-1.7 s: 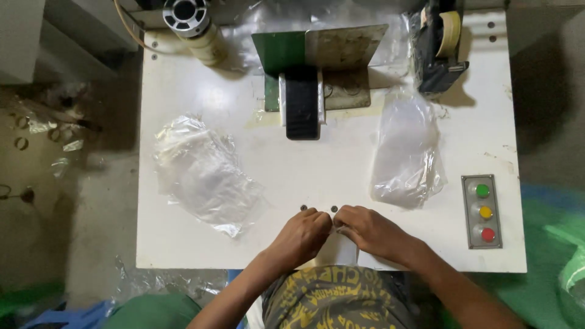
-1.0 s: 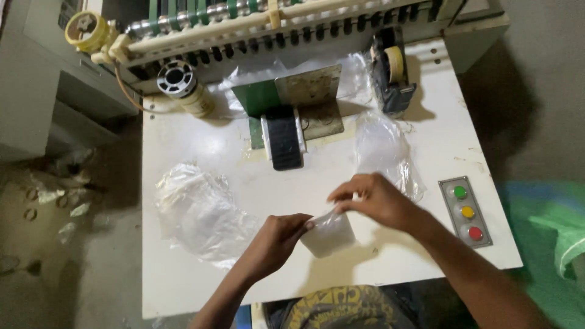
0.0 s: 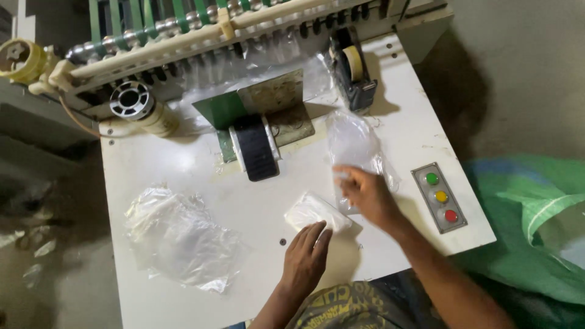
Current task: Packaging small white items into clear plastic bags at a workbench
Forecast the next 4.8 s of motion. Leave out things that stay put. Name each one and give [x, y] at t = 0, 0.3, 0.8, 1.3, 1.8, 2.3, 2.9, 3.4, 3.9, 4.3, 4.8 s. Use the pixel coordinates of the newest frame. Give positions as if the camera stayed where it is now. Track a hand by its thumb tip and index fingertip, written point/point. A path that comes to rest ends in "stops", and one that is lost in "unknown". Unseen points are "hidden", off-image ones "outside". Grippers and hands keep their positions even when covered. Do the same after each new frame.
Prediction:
packet of folded white plastic bags: [316, 214] [321, 222] [330, 224] stops
stack of translucent plastic bags: [356, 151] [356, 151] [354, 156] [352, 151] [322, 286] [312, 293] [318, 254] [305, 247] [318, 214] [305, 229] [290, 239]
clear plastic wrapper bag: hidden hidden hidden hidden hidden hidden hidden hidden [214, 263] [244, 266] [259, 247]
left hand: [323, 239]/[329, 232] [330, 240]/[338, 230] [330, 166]/[318, 165] [351, 164]/[319, 157] [312, 295]/[315, 286] [291, 296]/[300, 310] [283, 251]/[267, 233] [239, 252]/[224, 229] [206, 270]/[212, 269] [255, 273]/[262, 274] [256, 256]/[258, 248]
right hand: [341, 184]/[339, 167] [344, 237]/[351, 234] [355, 158]/[377, 143] [351, 150]/[356, 143] [339, 294]/[332, 293] [323, 301]/[306, 293] [317, 246]/[317, 236] [302, 256]/[295, 240] [315, 226]/[316, 214] [307, 243]/[299, 230] [298, 241]/[281, 226]

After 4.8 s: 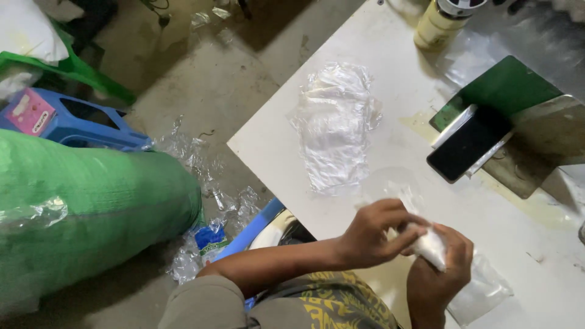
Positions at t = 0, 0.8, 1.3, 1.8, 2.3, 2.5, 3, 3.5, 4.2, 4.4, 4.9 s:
stack of translucent plastic bags: [428, 243] [477, 212] [427, 240] [430, 237] [428, 240] [417, 249] [402, 280] [414, 283] [450, 250] [452, 251] [468, 264]
clear plastic wrapper bag: [409, 219] [476, 222] [431, 241] [440, 241] [430, 237] [421, 245] [404, 278] [416, 282] [450, 250] [452, 251] [468, 264]
left hand: [421, 229]/[423, 225] [443, 261]/[459, 255] [425, 245]/[436, 217] [410, 246]/[430, 223] [403, 240]/[416, 211] [404, 245]/[421, 225] [404, 265]/[416, 257] [420, 264]/[440, 257] [424, 257]/[445, 262] [428, 256]/[450, 260] [447, 283]/[458, 288]
right hand: [428, 251]/[438, 228] [467, 253]/[473, 238] [436, 237]/[429, 228] [388, 253]/[419, 227] [426, 250]/[450, 235] [424, 255]/[442, 238] [412, 276]/[415, 268] [430, 268]/[422, 264] outside outside [453, 290]/[460, 293]

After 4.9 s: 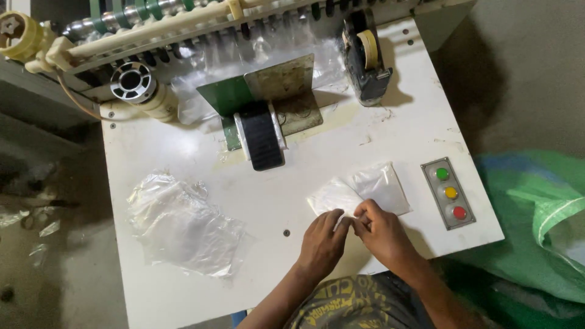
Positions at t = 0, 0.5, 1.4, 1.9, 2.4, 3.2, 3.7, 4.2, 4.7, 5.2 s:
packet of folded white plastic bags: [382, 188] [382, 188] outside hidden hidden hidden hidden hidden hidden hidden
stack of translucent plastic bags: [336, 198] [367, 212] outside hidden hidden hidden hidden hidden hidden hidden
clear plastic wrapper bag: [336, 198] [367, 212] outside hidden hidden hidden hidden hidden hidden hidden
stack of translucent plastic bags: hidden hidden hidden hidden hidden hidden hidden hidden [191, 81] [206, 70]
left hand: [341, 224]/[347, 220] [344, 200]/[355, 194] [468, 304]/[494, 311] unknown
right hand: [351, 223]/[356, 218] [375, 221]/[374, 214] outside outside [504, 173]/[535, 146] [474, 170]/[497, 146] [440, 167]/[458, 141] [376, 163]/[382, 135] [354, 84]/[347, 87] [306, 57]/[311, 56]

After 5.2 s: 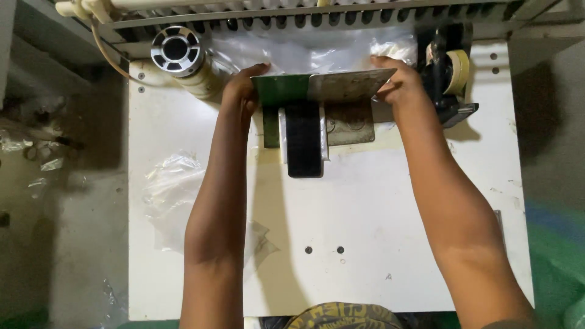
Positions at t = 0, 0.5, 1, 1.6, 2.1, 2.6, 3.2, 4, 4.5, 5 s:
stack of translucent plastic bags: [261, 53] [214, 165] [366, 228] [411, 196] [361, 242] outside outside [330, 275] [353, 248] [340, 272]
stack of translucent plastic bags: [370, 50] [432, 191] [411, 198] stops
loose clear plastic bag: hidden hidden [348, 273] [318, 226] hidden hidden hidden hidden hidden hidden
clear plastic wrapper bag: hidden hidden hidden hidden hidden hidden hidden hidden [238, 243] [310, 279]
left hand: [250, 82]/[266, 65] [247, 167]/[227, 158] [345, 249]/[347, 204] [300, 221]/[303, 217] [321, 246]/[334, 224] outside/[338, 310] outside [321, 265]/[309, 242] [221, 231]/[217, 230] [292, 284]/[302, 283]
right hand: [371, 57]/[377, 58] [450, 201]/[451, 191] [353, 246]/[359, 231] [392, 217]/[401, 204] [364, 232]/[362, 220] outside/[344, 326] outside/[324, 326] [344, 277]/[348, 252] [352, 252]/[358, 238] [338, 273]/[333, 259]

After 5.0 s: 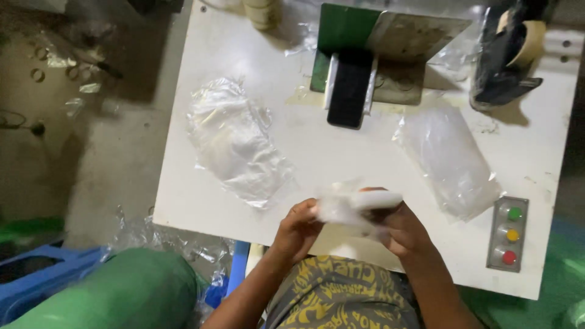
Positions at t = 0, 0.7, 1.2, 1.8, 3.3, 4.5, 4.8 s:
stack of translucent plastic bags: [366, 205] [360, 172] [356, 202] [353, 195] [369, 182] [406, 193] [393, 209]
clear plastic wrapper bag: [334, 208] [363, 175] [359, 201] [353, 195] [369, 182] [406, 193] [393, 209]
left hand: [316, 210]/[325, 211] [375, 215]/[388, 211] [360, 208]/[354, 175] [353, 206]/[350, 173] [356, 184]/[368, 178] [411, 218]/[415, 217] [421, 207]/[413, 170]
right hand: [360, 210]/[359, 196] [379, 203]/[372, 194] [365, 196]/[355, 192] [347, 216]/[352, 182] [442, 144]/[443, 129] [420, 224]/[427, 221] [439, 195]/[477, 174]

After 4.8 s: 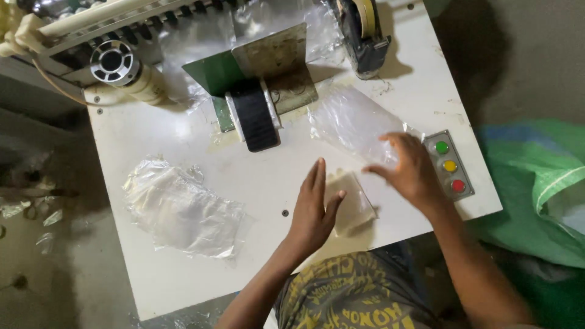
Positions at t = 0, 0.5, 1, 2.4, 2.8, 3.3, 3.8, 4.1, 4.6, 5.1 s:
stack of translucent plastic bags: [358, 126] [371, 132] [360, 216] [303, 215] [303, 227] [317, 192] [328, 191] [297, 195] [284, 201] [310, 197]
clear plastic wrapper bag: hidden hidden hidden hidden hidden [214, 230] [284, 210] [283, 194] [288, 201] [313, 195]
left hand: [344, 192]/[327, 163] [353, 146]/[342, 148] [328, 207]/[320, 196] [283, 222]/[266, 206] [232, 227]/[218, 208] [215, 233]/[221, 230] [265, 231]/[274, 209] [294, 233]/[291, 210] [323, 222]/[325, 209] [309, 213]/[287, 184]
right hand: [366, 171]/[387, 138] [374, 119]/[379, 120] [351, 215]/[356, 190] [318, 218]/[318, 203] [304, 232]/[297, 218] [318, 204]/[319, 188] [321, 206]/[321, 207] [305, 199]/[302, 194] [322, 198]/[318, 202] [323, 174]/[314, 168]

